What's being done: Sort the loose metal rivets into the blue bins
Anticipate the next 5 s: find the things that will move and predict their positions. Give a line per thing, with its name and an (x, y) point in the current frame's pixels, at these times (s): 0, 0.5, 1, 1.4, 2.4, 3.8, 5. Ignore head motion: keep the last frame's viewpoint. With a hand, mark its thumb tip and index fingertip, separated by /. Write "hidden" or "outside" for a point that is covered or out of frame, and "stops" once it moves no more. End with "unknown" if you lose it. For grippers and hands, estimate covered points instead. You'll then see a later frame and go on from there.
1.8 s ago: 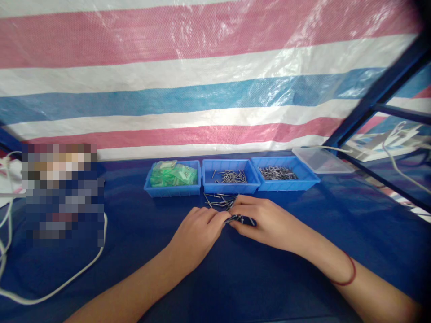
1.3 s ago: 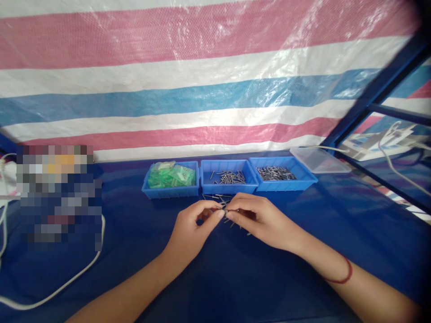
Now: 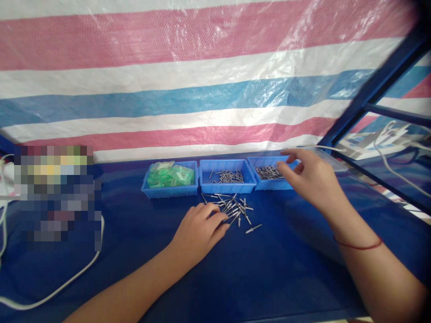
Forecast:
left hand: (226, 225)/(228, 221) (222, 220)/(220, 222) (223, 216)/(222, 213) (218, 211)/(219, 215) (225, 224)/(224, 222) (220, 214)/(220, 218) (225, 221)/(224, 222)
right hand: (280, 165)/(281, 155) (235, 221)/(233, 224) (227, 216)/(223, 221) (224, 219)/(219, 220) (291, 159)/(292, 160) (225, 219)/(225, 225) (256, 185)/(254, 187)

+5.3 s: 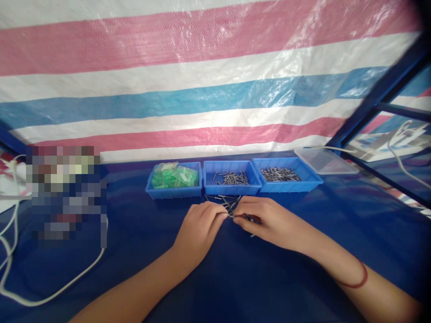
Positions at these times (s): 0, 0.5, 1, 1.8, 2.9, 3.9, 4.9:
left hand: (225, 215)/(228, 218) (224, 216)/(226, 216) (223, 214)/(225, 213) (211, 208)/(216, 199) (218, 209)/(222, 210) (219, 211)/(222, 208) (217, 212)/(218, 212)
right hand: (237, 221)/(237, 228) (230, 224)/(231, 226) (231, 219)/(232, 222) (284, 168)/(282, 167) (232, 214)/(225, 208) (231, 211)/(229, 212) (237, 208)/(231, 206)

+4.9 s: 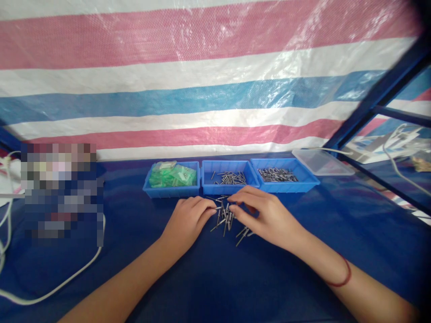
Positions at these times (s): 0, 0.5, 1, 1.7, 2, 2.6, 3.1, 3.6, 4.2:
silver metal rivet: (219, 208) (222, 213) (222, 212) (274, 166) hidden hidden hidden hidden hidden
silver metal rivet: hidden hidden hidden hidden (220, 215) (221, 212) (222, 212) (224, 208) (265, 171)
left hand: (214, 211)/(216, 212) (217, 212)/(217, 211) (218, 212)/(219, 211) (224, 228)/(218, 217) (216, 219)/(215, 221) (219, 215)/(219, 207) (219, 213)/(218, 214) (217, 211)/(219, 213) (214, 218)/(217, 210)
right hand: (235, 208)/(228, 205) (224, 219)/(224, 224) (224, 219)/(221, 223) (272, 170)/(268, 172) (264, 176)/(260, 170) (226, 217)/(222, 222) (225, 218)/(219, 219) (229, 211)/(227, 212) (270, 172)/(270, 173)

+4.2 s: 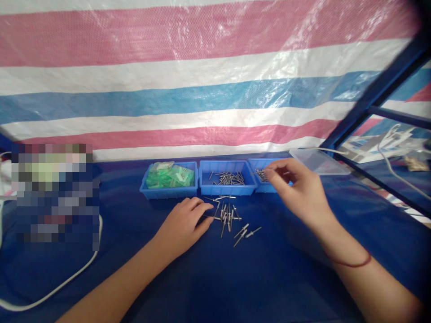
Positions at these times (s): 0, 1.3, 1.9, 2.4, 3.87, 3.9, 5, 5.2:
silver metal rivet: hidden (220, 212) (247, 181) hidden hidden hidden hidden hidden
left hand: (212, 219)/(215, 211) (216, 215)/(216, 214) (217, 220)/(215, 215) (212, 214)/(210, 219) (217, 213)/(219, 215) (217, 213)/(219, 215) (214, 218)/(213, 221) (216, 216)/(217, 221)
right hand: (267, 173)/(267, 174) (223, 219)/(218, 224) (255, 184)/(256, 187) (242, 198)/(239, 196) (228, 214)/(226, 215) (229, 214)/(226, 214) (233, 215)/(228, 210) (229, 219)/(224, 222)

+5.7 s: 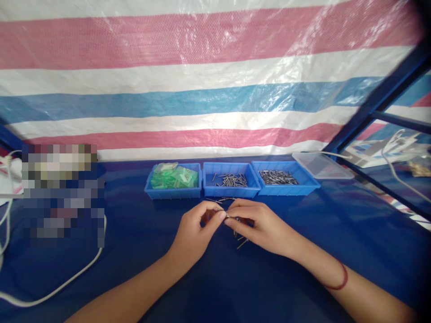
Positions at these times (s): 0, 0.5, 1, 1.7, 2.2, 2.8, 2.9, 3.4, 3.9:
silver metal rivet: (226, 216) (227, 212) (265, 173) hidden hidden hidden hidden hidden hidden
left hand: (222, 215)/(222, 215) (222, 215)/(222, 214) (229, 230)/(227, 222) (217, 213)/(219, 217) (222, 215)/(225, 221) (222, 215)/(223, 217) (221, 215)/(222, 216) (224, 222)/(223, 223) (218, 213)/(220, 218)
right hand: (228, 222)/(227, 229) (232, 217)/(230, 222) (269, 180)/(266, 182) (237, 213)/(231, 208) (234, 210)/(234, 213) (235, 213)/(234, 217) (234, 217)/(233, 222) (282, 172)/(286, 170) (236, 218)/(232, 221)

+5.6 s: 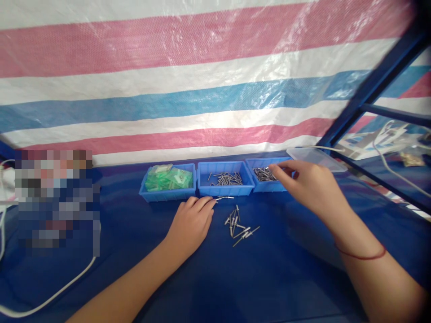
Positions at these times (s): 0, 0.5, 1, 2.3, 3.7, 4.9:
silver metal rivet: (218, 199) (218, 208) (223, 212) hidden hidden hidden
left hand: (212, 211)/(218, 202) (215, 210)/(217, 214) (220, 219)/(223, 220) (223, 220)/(225, 206) (218, 213)/(222, 215) (218, 217)/(222, 218)
right hand: (271, 169)/(275, 174) (225, 220)/(218, 212) (226, 210)/(227, 212) (268, 172)/(271, 158) (225, 206)/(225, 209) (225, 214)/(219, 216)

